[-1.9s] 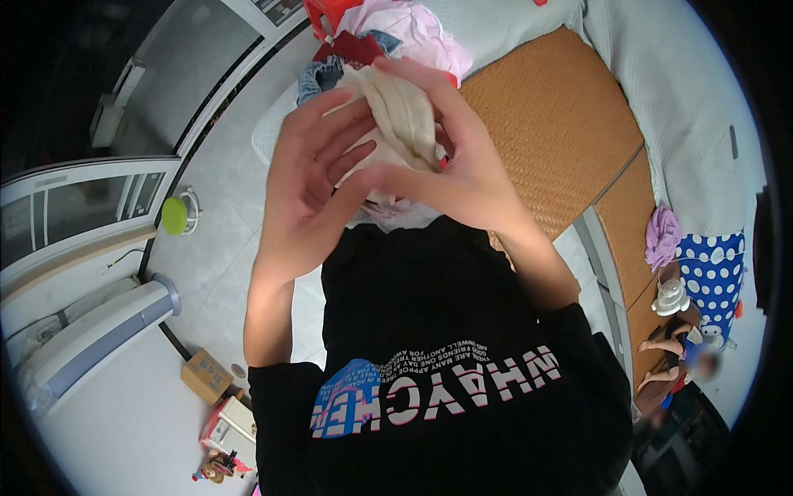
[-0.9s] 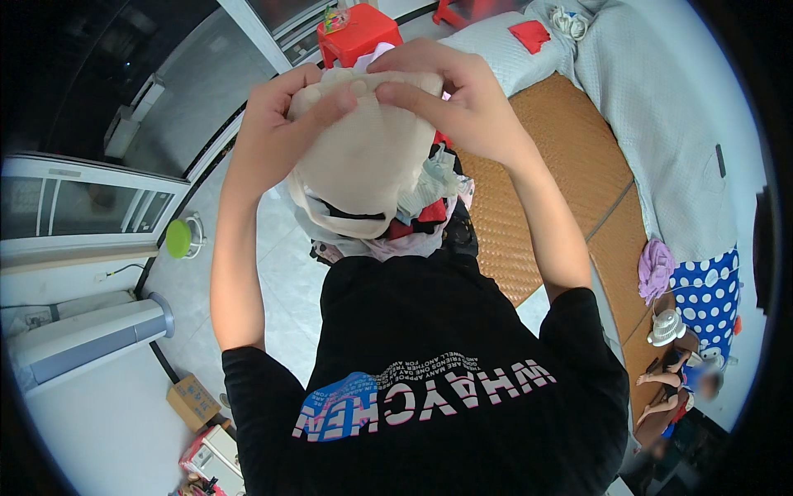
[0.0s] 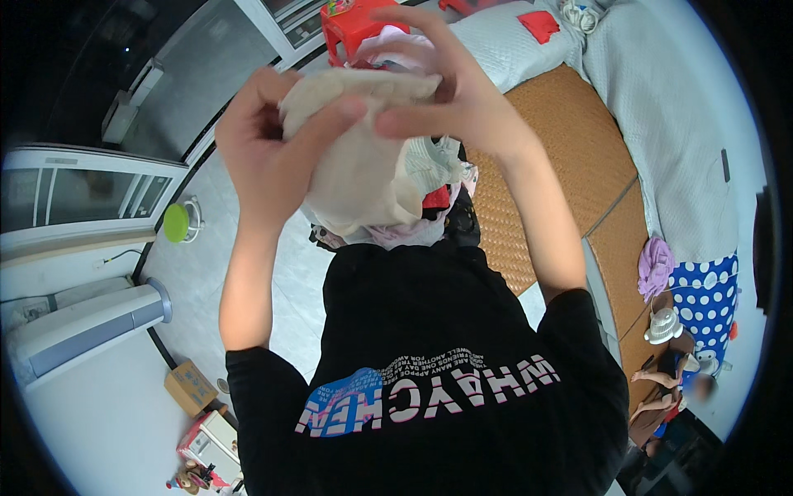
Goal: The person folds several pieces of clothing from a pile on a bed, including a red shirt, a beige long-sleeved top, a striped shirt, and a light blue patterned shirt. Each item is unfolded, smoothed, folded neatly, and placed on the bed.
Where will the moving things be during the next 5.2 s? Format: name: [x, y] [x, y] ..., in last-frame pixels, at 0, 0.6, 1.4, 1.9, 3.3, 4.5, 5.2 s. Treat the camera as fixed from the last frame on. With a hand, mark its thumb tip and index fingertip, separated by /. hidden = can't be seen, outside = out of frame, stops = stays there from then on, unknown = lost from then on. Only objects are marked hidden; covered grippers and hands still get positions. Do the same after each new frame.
beige top: [359, 161] [368, 247] [391, 337] [391, 279] [377, 173] [409, 130] [416, 120]
left hand: [355, 103]/[318, 102] [361, 342]/[360, 323] [371, 277]/[376, 267] [363, 322]/[365, 309] [329, 173]/[342, 139] [358, 187]/[359, 158] [310, 165]/[311, 148]
right hand: [384, 116]/[367, 57] [462, 289]/[425, 236] [456, 403]/[421, 393] [403, 234]/[408, 221] [420, 123]/[408, 98] [419, 85]/[411, 75] [453, 79]/[452, 76]

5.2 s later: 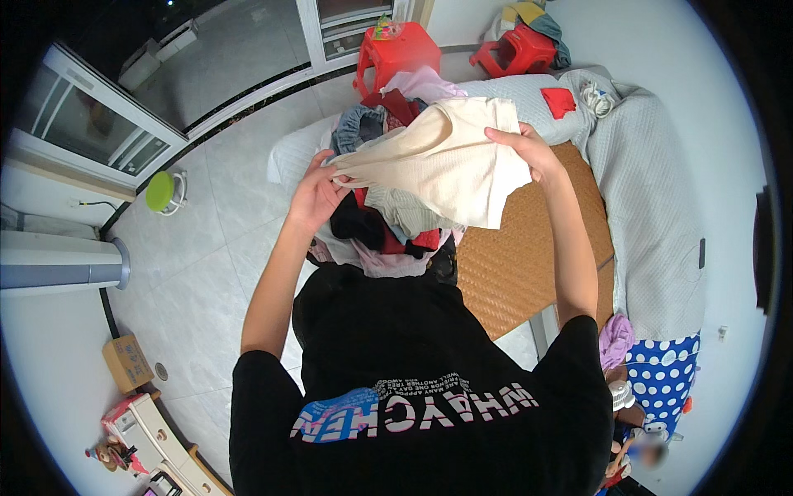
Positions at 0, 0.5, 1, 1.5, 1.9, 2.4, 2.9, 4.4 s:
beige top: [444, 159] [441, 154] [414, 165] [399, 172] [402, 173] [415, 179] [411, 181] [453, 151]
left hand: [332, 172]/[336, 156] [320, 157]/[323, 141] [391, 126]/[404, 124] [397, 128]/[388, 117] [371, 171]/[371, 152] [362, 181]/[377, 150] [406, 199]/[419, 198] [433, 182]/[428, 166]
right hand: [487, 132]/[484, 129] [487, 136]/[481, 131] [418, 154]/[414, 137] [409, 163]/[406, 143] [431, 159]/[423, 145] [451, 171]/[445, 154] [439, 180]/[436, 168] [456, 197]/[475, 167]

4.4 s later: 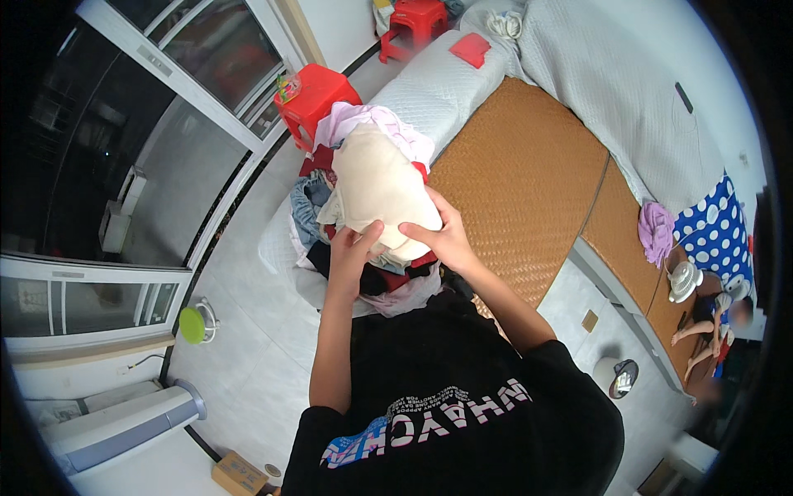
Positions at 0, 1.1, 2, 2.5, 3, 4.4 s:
beige top: [378, 188] [372, 195] [471, 140] [463, 81] [440, 53] [447, 68]
left hand: [377, 228]/[369, 211] [367, 203]/[366, 191] [406, 167]/[399, 154] [409, 177]/[401, 158] [411, 182]/[403, 165] [384, 333]/[382, 336]
right hand: [400, 231]/[406, 190] [394, 217]/[393, 203] [470, 173]/[474, 166] [467, 97]/[469, 96] [452, 67]/[453, 56] [393, 220]/[398, 212]

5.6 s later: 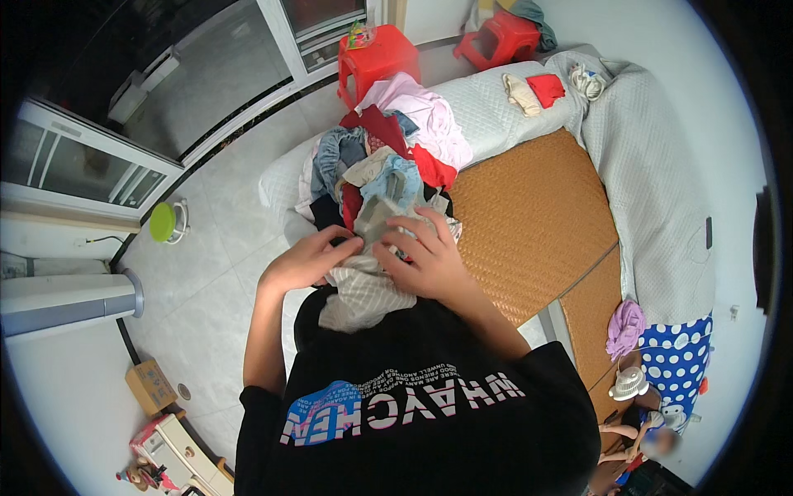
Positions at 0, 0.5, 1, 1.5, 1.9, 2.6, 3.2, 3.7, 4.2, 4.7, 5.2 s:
grey-green striped garment: [369, 273] [312, 270] [286, 195] [410, 285] [412, 294] [384, 292] [364, 280] [371, 287] [396, 432] [382, 431] [384, 379]
left hand: [360, 250]/[355, 242] [273, 270]/[251, 265] [178, 205]/[159, 232] [325, 335]/[320, 326] [384, 276]/[381, 295] [357, 297]/[373, 288] [319, 296]/[334, 292] [318, 301]/[308, 290] [254, 489]/[262, 493] outside [356, 453]/[374, 435]
right hand: [392, 263]/[380, 252] [356, 269]/[345, 238] [356, 141]/[355, 128] [436, 339]/[422, 328] [425, 329]/[419, 318] [406, 288]/[413, 280] [398, 274]/[402, 268] [407, 265]/[409, 255] [538, 460]/[543, 437] outside [464, 428]/[416, 424]

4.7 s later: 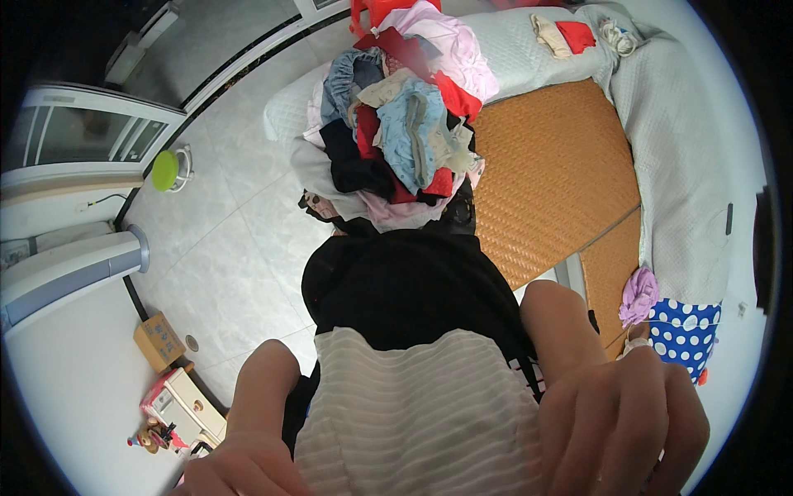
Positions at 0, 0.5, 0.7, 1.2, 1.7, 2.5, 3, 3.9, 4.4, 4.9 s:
grey-green striped garment: [419, 415] [406, 323] [412, 340] [398, 315] [393, 313] [404, 165] [612, 394] [555, 119] [504, 66] [527, 174]

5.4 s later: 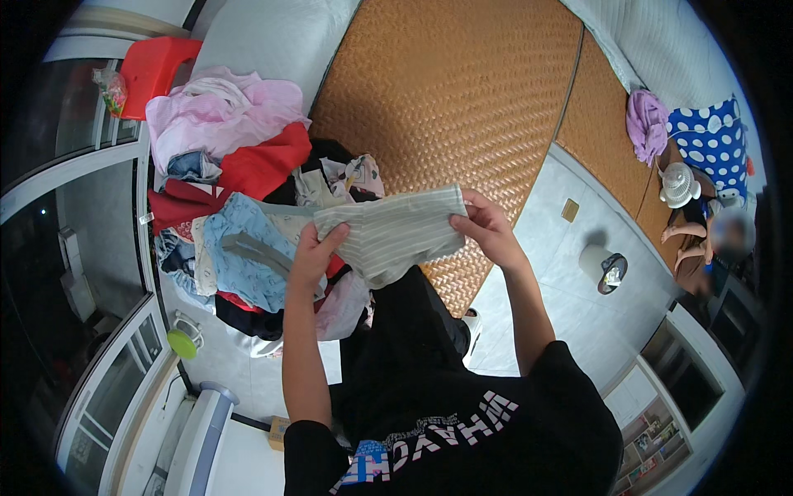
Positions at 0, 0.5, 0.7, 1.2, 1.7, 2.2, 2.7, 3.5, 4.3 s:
grey-green striped garment: [394, 232] [375, 219] [381, 232] [373, 237] [388, 226] [368, 249] [383, 113] outside [259, 19]
left hand: [349, 233]/[350, 220] [318, 257]/[316, 249] [320, 268]/[311, 259] [320, 247]/[324, 222] [371, 258]/[340, 216] [351, 270]/[346, 255] [355, 108]/[338, 75] [284, 113]/[259, 91] [289, 102]/[265, 84]
right hand: [455, 221]/[447, 198] [435, 221]/[431, 225] [437, 242]/[444, 240] [422, 249]/[435, 215] [423, 231]/[445, 203] [400, 249]/[394, 216] [427, 127]/[438, 119] outside [322, 72]/[325, 65]

